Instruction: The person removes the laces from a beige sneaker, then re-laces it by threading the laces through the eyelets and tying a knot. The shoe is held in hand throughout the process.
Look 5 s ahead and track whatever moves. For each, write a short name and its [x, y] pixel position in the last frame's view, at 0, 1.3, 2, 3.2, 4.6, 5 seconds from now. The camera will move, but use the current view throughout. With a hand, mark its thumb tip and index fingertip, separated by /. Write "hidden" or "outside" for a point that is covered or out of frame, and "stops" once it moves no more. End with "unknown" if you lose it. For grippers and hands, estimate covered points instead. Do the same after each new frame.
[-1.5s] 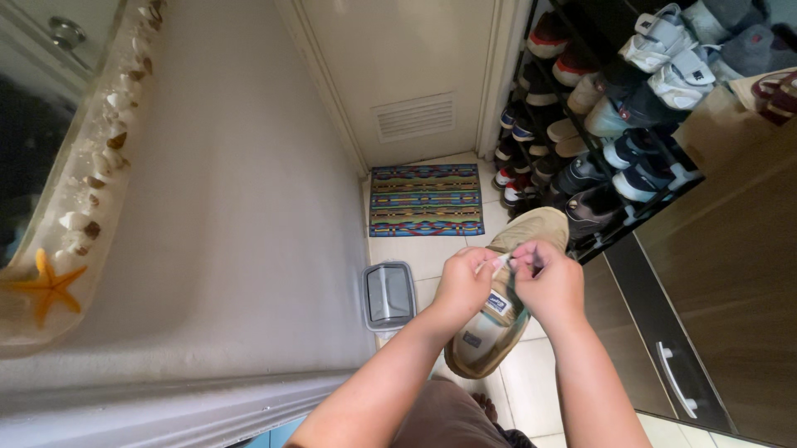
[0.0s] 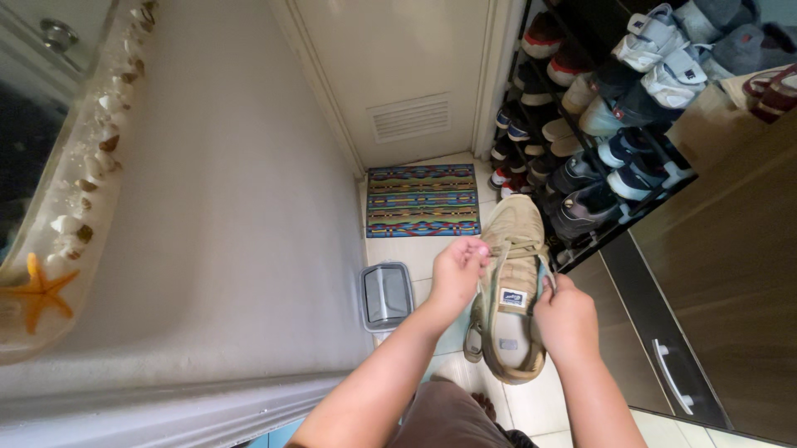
beige sneaker: [513, 286] [536, 284] [582, 287] [626, 306] [567, 334] [539, 331]
beige shoelace: [508, 250] [527, 246] [533, 277] [546, 260] [492, 301] [529, 285]
left hand: [483, 248]/[486, 245] [495, 270]/[494, 272] [439, 329]/[442, 331] [435, 240]/[422, 259] [393, 169]/[375, 209] [523, 256]/[522, 266]
right hand: [546, 279]/[549, 285] [574, 280]/[580, 269] [624, 285]/[624, 262] [667, 300]/[670, 284] [593, 316]/[594, 308] [559, 305]/[560, 297]

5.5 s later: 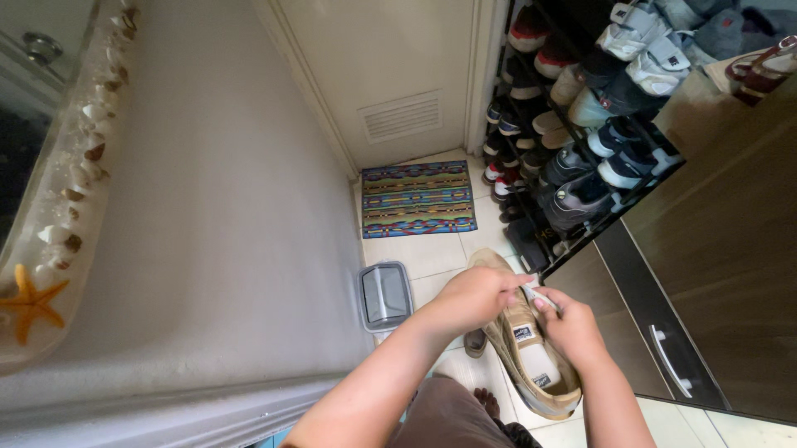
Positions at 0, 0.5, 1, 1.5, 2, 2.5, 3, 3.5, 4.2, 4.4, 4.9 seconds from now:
beige sneaker: [523, 330] [515, 326] [503, 332] [505, 326] [508, 324] [504, 327] [502, 326] [498, 329] [502, 304] [508, 291] [487, 286]
beige shoelace: [514, 291] [511, 295] [505, 290] [506, 283] [503, 285] [500, 286] [499, 285] [495, 286] [492, 261] [494, 252] [471, 248]
left hand: [514, 296]/[532, 280] [509, 315]/[502, 313] [505, 292]/[498, 293] [508, 285]/[511, 275] [498, 285]/[496, 285] [499, 291]/[491, 293] [499, 286]/[490, 290] [496, 290]/[489, 293] [502, 279]/[480, 273] [502, 294]/[479, 279] [468, 275]/[467, 274]
right hand: [536, 300]/[535, 291] [529, 296]/[528, 286] [512, 298]/[508, 292] [518, 292]/[514, 284] [526, 290]/[517, 281] [522, 294]/[510, 283] [521, 293]/[511, 284] [513, 296]/[504, 288] [525, 282]/[528, 281] [534, 275]/[537, 273] [517, 271]/[517, 258]

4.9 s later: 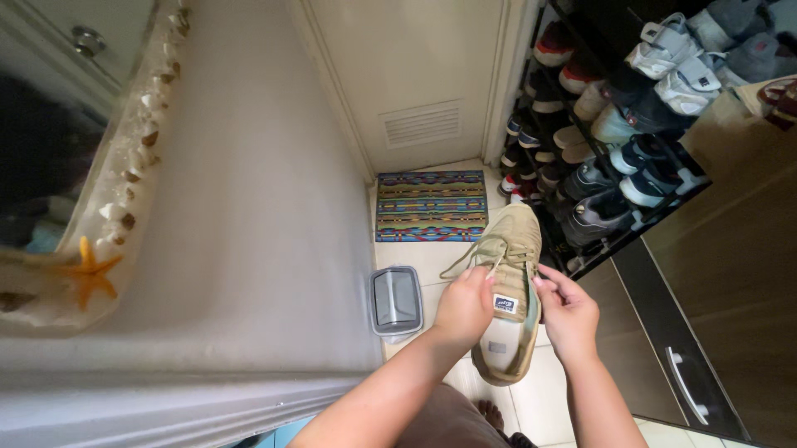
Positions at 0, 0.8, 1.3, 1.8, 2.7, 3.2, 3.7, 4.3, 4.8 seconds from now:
beige sneaker: [508, 292] [488, 277] [503, 285] [481, 279] [506, 291] [511, 295] [513, 279] [520, 280] [534, 281]
beige shoelace: [496, 254] [572, 264] [517, 251] [546, 260] [519, 252] [523, 254] [525, 246] stops
left hand: [489, 280]/[488, 280] [467, 262]/[463, 260] [486, 270]/[483, 271] [462, 256]/[459, 256] [494, 262]/[492, 260] [501, 266]/[499, 264] [495, 258]/[495, 257] [505, 260]/[506, 257] [466, 236]/[471, 236]
right hand: [538, 280]/[539, 267] [787, 277]/[770, 276] [552, 272]/[556, 261] [616, 282]/[614, 279] [526, 264]/[522, 256] [521, 263]/[542, 264] [535, 282]/[562, 280] [551, 284]/[554, 276] [569, 285]/[573, 275]

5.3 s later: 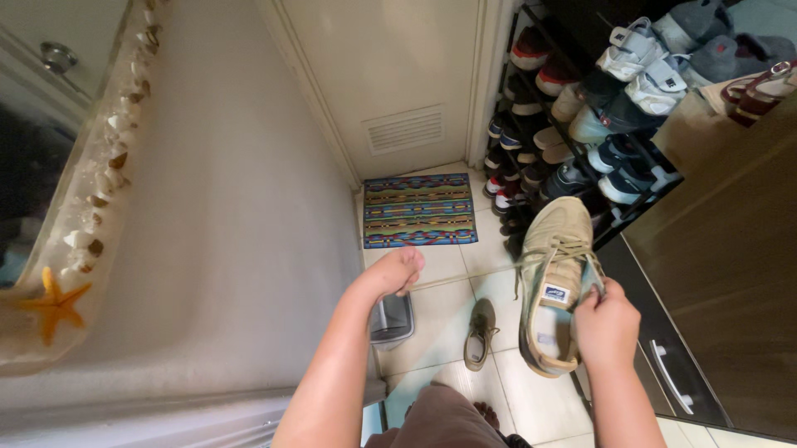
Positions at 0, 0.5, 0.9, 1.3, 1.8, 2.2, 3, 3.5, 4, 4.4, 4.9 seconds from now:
beige sneaker: [557, 284] [529, 280] [542, 283] [593, 279] [542, 292] [542, 295] [585, 316] [560, 323] [530, 317] [526, 320] [521, 323]
beige shoelace: [529, 261] [528, 245] [537, 249] [551, 270] [534, 253] [519, 269] [505, 262] [523, 291] [524, 277] [518, 276] [517, 282]
left hand: [420, 263]/[417, 271] [500, 271]/[496, 269] [505, 286]/[503, 289] [457, 320]/[457, 324] [511, 280]/[505, 268] [498, 273]/[492, 278] [337, 172]/[350, 199] [502, 245]/[492, 246] [532, 285]/[537, 282] [525, 295]/[523, 297] [520, 291]/[519, 291]
right hand: [593, 288]/[598, 280] [564, 289]/[568, 270] [580, 287]/[585, 272] [629, 292]/[636, 274] [584, 292]/[584, 274] [579, 294]/[579, 276] [615, 306]/[620, 297] [590, 304]/[588, 298] [554, 295]/[545, 284] [550, 297]/[541, 287] [544, 300]/[536, 292]

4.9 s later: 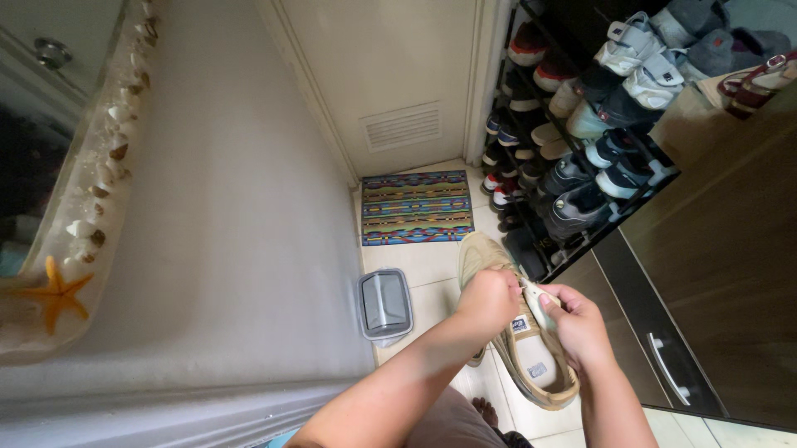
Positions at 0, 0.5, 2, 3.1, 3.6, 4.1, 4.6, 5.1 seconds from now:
beige sneaker: [518, 320] [517, 317] [492, 284] [489, 283] [495, 290] [509, 300] stops
beige shoelace: [514, 279] [516, 277] [548, 276] [532, 277] [532, 274] [523, 261] stops
left hand: [517, 288]/[516, 289] [520, 284]/[516, 280] [475, 268]/[472, 266] [470, 259]/[465, 262] [479, 264]/[479, 262] [494, 273]/[494, 273] [496, 272]/[494, 274] [501, 275]/[498, 278]
right hand: [541, 297]/[533, 290] [535, 294]/[530, 289] [743, 305]/[725, 293] [573, 295]/[570, 295] [615, 293]/[599, 272] [516, 280]/[513, 270] [514, 282]/[511, 276] [522, 282]/[520, 278]

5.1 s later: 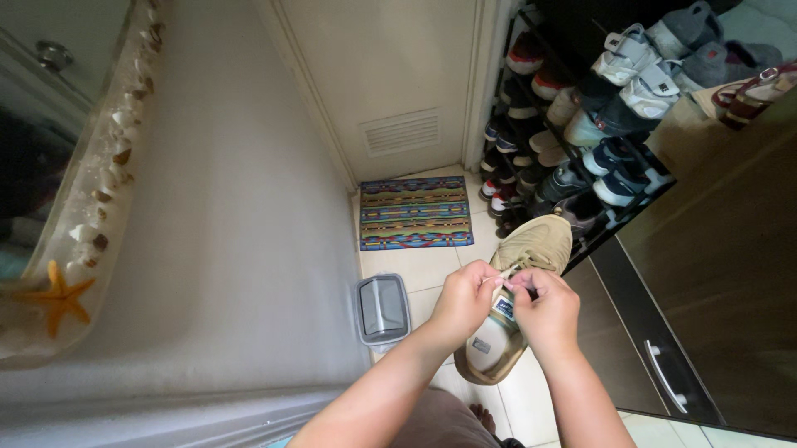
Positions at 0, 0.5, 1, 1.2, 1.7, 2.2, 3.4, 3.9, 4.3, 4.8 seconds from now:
beige sneaker: [507, 301] [506, 299] [510, 288] [515, 289] [517, 288] [542, 286] [526, 291] [568, 293] [597, 300] [597, 314]
left hand: [499, 278]/[497, 281] [494, 275]/[496, 274] [493, 273]/[496, 272] [497, 277]/[500, 268] [481, 262]/[486, 261] [419, 222]/[425, 228] [502, 285]/[499, 279] [441, 258]/[430, 273] [363, 216]/[375, 236] [319, 210]/[325, 226]
right hand: [519, 285]/[518, 281] [506, 284]/[525, 273] [534, 290]/[537, 286] [543, 294]/[545, 285] [551, 290]/[553, 284] [577, 292]/[580, 283] [564, 299]/[565, 283] [604, 298]/[606, 285] [634, 306]/[638, 297] [632, 315]/[641, 310]

